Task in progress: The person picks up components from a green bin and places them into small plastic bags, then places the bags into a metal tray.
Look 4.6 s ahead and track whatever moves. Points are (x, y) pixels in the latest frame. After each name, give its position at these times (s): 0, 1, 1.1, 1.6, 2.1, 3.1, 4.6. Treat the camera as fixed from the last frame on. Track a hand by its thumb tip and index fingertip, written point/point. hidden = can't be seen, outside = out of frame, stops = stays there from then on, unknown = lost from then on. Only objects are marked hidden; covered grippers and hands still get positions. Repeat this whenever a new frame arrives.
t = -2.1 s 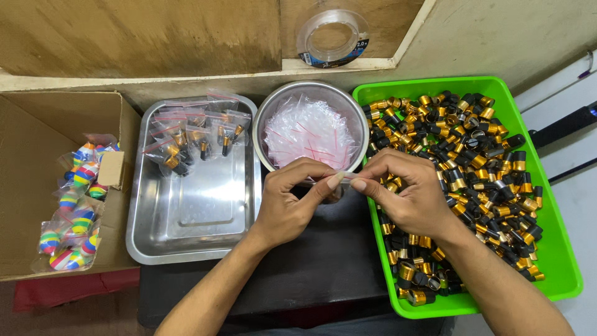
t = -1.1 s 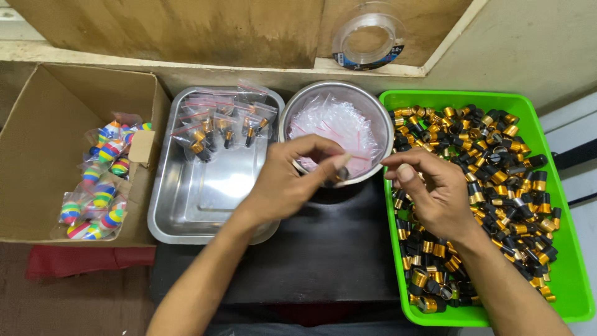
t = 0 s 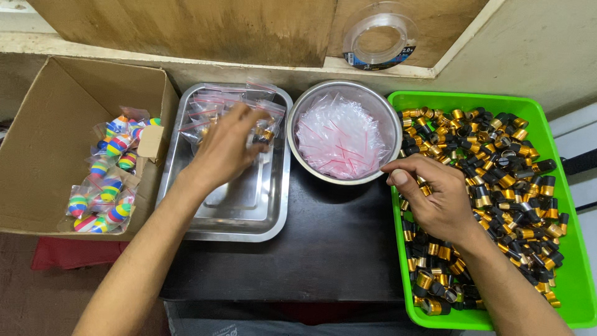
small zip bag with a large black and gold cap: (264, 133) (273, 122) (272, 122) (275, 122) stops
left hand: (260, 148)/(270, 119) (261, 158)/(273, 130) (260, 159)/(272, 128) (282, 129)/(289, 115) (349, 157)/(360, 140) (375, 169)/(384, 163) (377, 177)/(379, 185)
right hand: (395, 167)/(383, 168) (389, 170)/(378, 174) (389, 169)/(379, 176) (389, 171)/(380, 176) (390, 173)/(379, 173) (388, 165)/(385, 157) (408, 163)/(394, 182)

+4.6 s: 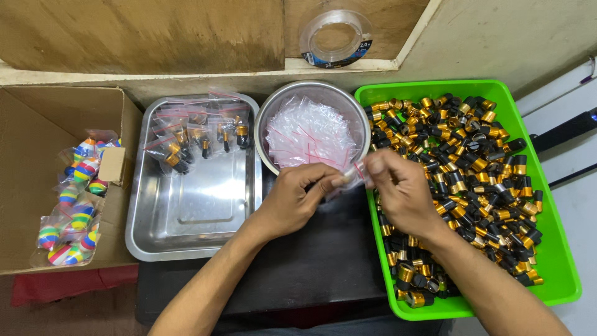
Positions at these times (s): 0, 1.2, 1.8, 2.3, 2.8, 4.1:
small clear zip bag: (350, 177) (341, 174) (338, 176) (338, 164) stops
left hand: (341, 178)/(345, 186) (349, 183)/(349, 155) (340, 175)/(346, 161) (338, 173)/(340, 154) (344, 176)/(337, 153) (342, 175)/(339, 148)
right hand: (371, 160)/(361, 180) (356, 184)/(340, 175) (345, 204)/(331, 179) (381, 164)/(364, 145) (421, 132)/(417, 123) (381, 160)/(374, 140)

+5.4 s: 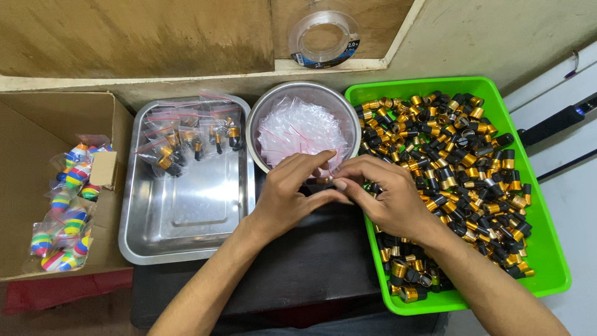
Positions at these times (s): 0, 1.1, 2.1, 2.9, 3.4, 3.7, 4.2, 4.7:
small clear zip bag: (326, 177) (338, 176) (334, 184) (290, 143) (212, 143) (209, 144) (209, 145) hidden
slim black and gold cap: (322, 181) (337, 181) (333, 191) (289, 146) (214, 151) (211, 149) (210, 151) hidden
left hand: (345, 194)/(336, 151) (333, 171)/(337, 170) (332, 177)/(337, 179) (333, 224)/(328, 203) (362, 267)/(343, 260) (364, 254)/(343, 254) (362, 243)/(339, 247) (366, 249)/(340, 254)
right hand: (339, 180)/(334, 177) (349, 173)/(348, 153) (339, 176)/(338, 175) (300, 131)/(297, 124) (220, 136)/(217, 135) (212, 127)/(217, 126) (209, 128)/(217, 124) (210, 162)/(213, 154)

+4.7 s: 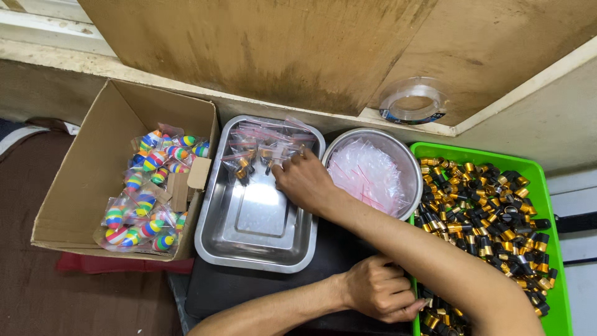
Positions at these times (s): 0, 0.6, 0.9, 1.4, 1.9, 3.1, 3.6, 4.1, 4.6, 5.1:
small clear zip bag: hidden hidden hidden hidden hidden (427, 250) (422, 260) (423, 267) (420, 258) (418, 252)
left hand: (426, 302)/(396, 299) (423, 315)/(405, 304) (418, 307)/(405, 294) (425, 290)/(396, 287) (422, 289)/(400, 285) (435, 280)/(428, 244) (426, 274)/(424, 248) (426, 274)/(429, 255) (426, 267)/(425, 245) (423, 261)/(423, 239)
right hand: (280, 179)/(283, 172) (278, 164)/(277, 162) (282, 168)/(281, 168) (366, 185)/(372, 177) (375, 202)/(375, 190) (428, 256)/(424, 220) (421, 267)/(427, 229) (417, 275)/(413, 266) (460, 246)/(450, 230) (437, 247)/(433, 231)

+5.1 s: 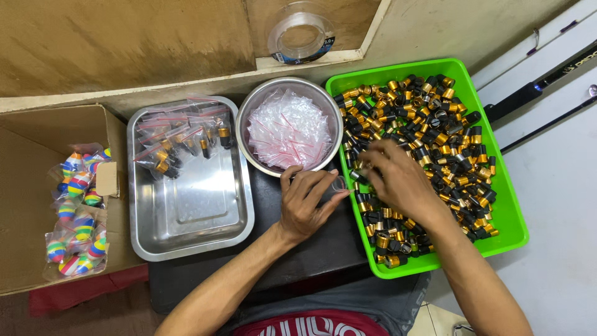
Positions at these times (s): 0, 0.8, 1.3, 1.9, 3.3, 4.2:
small black and gold cap: hidden hidden hidden (375, 160) (334, 182) (332, 184)
left hand: (348, 191)/(338, 171) (350, 192)/(339, 172) (348, 193)/(336, 173) (345, 189)/(335, 171) (340, 182)/(339, 166) (326, 172)/(328, 169)
right hand: (367, 173)/(361, 160) (366, 185)/(362, 182) (358, 185)/(356, 177) (367, 166)/(363, 155) (344, 169)/(341, 167) (342, 172)/(339, 160)

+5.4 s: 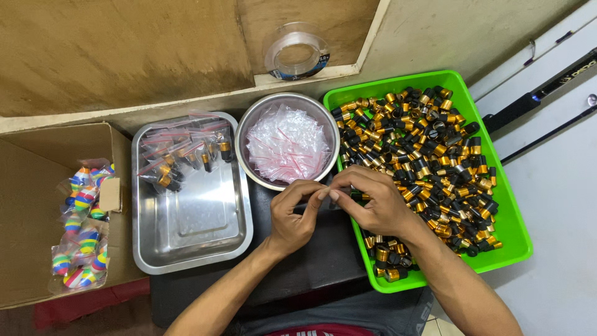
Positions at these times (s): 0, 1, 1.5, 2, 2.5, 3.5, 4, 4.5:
small clear zip bag: (329, 196) (319, 208) (273, 229) (203, 179) (192, 167) (186, 165) (201, 159) (201, 159)
small black and gold cap: hidden (316, 209) (264, 231) (205, 187) (193, 174) (199, 169) stops
left hand: (323, 189)/(328, 187) (317, 214)/(314, 193) (277, 246)/(265, 217) (179, 223)/(143, 198) (179, 206)/(149, 186) (183, 204)/(153, 182) (202, 235)/(205, 216) (244, 240)/(250, 227)
right hand: (330, 190)/(326, 191) (326, 204)/(329, 206) (280, 234)/(277, 235) (204, 184)/(202, 180) (195, 163)/(193, 159) (187, 176)/(179, 152) (261, 162)/(254, 145) (261, 160)/(256, 149)

